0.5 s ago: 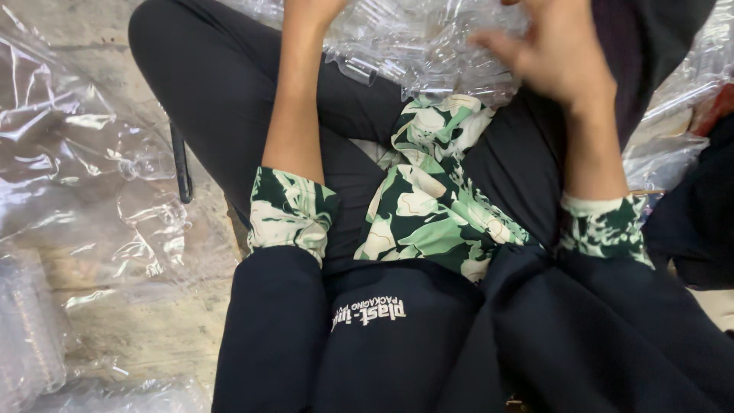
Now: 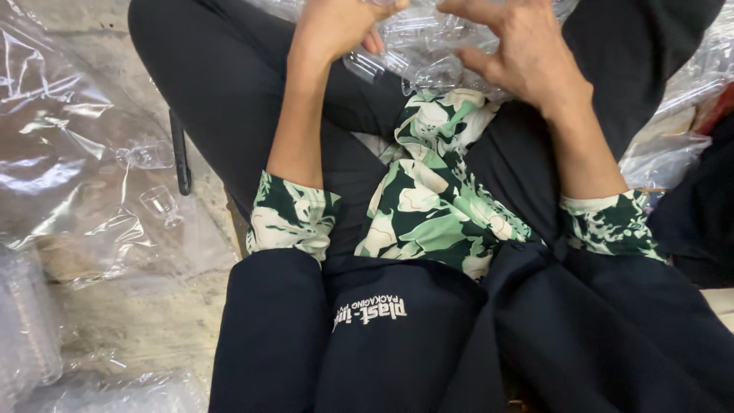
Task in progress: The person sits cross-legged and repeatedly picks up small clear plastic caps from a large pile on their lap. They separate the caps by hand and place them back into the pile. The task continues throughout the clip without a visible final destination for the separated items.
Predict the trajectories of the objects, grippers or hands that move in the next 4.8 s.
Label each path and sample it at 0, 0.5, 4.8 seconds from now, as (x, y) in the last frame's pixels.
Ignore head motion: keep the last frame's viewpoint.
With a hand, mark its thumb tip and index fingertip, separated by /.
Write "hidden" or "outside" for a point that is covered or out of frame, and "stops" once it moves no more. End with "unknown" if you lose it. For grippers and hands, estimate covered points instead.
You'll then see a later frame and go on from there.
left hand: (402, 3)/(386, 15) (410, 4)/(403, 1) outside
right hand: (468, 56)/(456, 14) (472, 46)/(476, 4) outside

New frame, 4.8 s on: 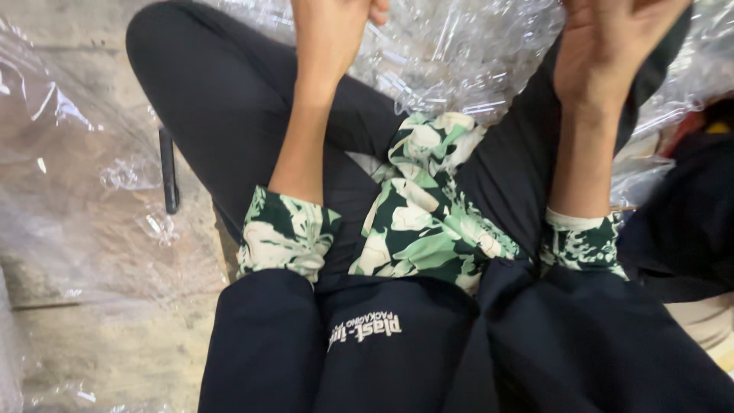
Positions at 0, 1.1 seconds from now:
left hand: outside/(373, 3) (445, 118)/outside

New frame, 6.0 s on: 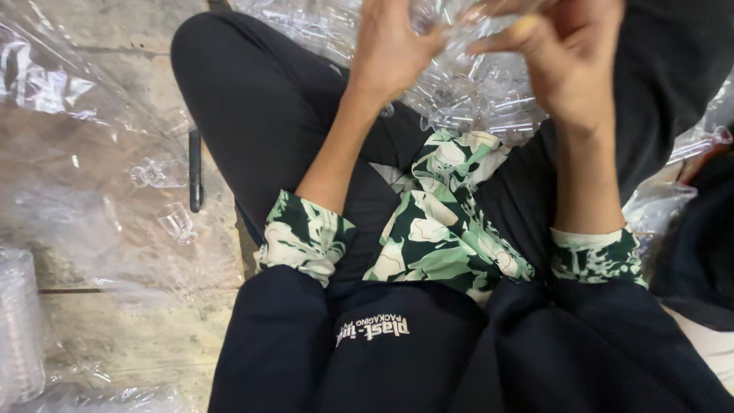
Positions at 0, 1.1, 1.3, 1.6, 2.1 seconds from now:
long stack of clear plastic caps: (461, 21) outside outside outside (582, 46)
left hand: (447, 23)/outside (458, 85)/outside (492, 56)/outside unknown
right hand: (517, 28)/outside (545, 56)/outside (412, 127)/outside (520, 100)/(594, 16) (613, 110)/(697, 61)

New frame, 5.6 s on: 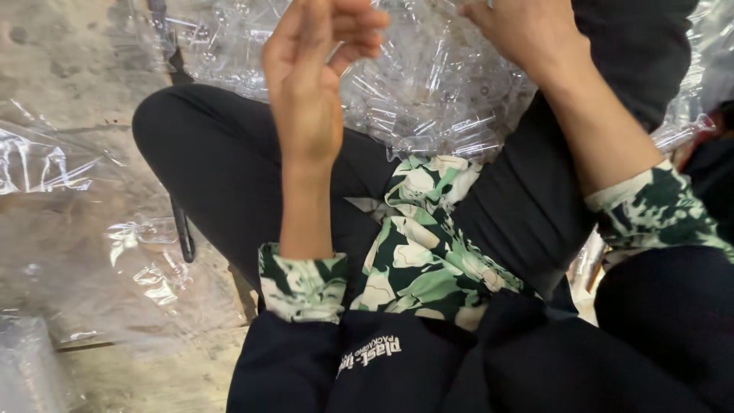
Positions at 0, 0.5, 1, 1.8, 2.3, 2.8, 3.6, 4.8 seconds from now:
small bunch of clear plastic caps: hidden hidden hidden (350, 75) (330, 76) (311, 69) (298, 64) (410, 38)
left hand: (317, 21)/(358, 25) (383, 29)/(370, 16) (395, 39)/(390, 33) (345, 28)/(358, 40) (328, 24)/(323, 29) (319, 18)/(320, 12) (301, 4)/outside (407, 75)/(404, 51)

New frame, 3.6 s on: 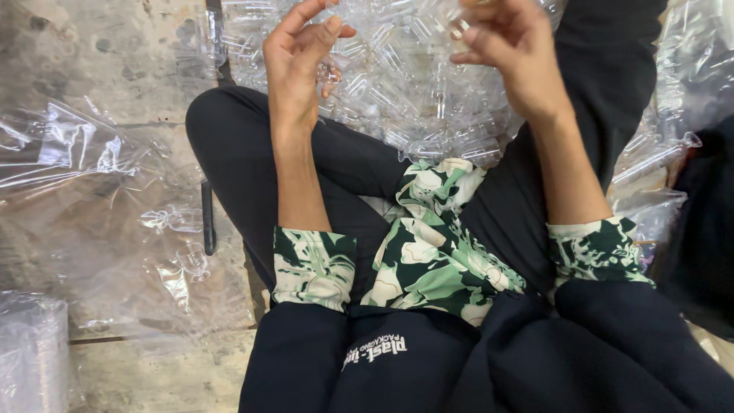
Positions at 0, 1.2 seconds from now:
small bunch of clear plastic caps: (327, 73) (422, 57)
left hand: (334, 23)/(334, 5) (418, 89)/(416, 71)
right hand: (468, 35)/(466, 9) (433, 71)/outside

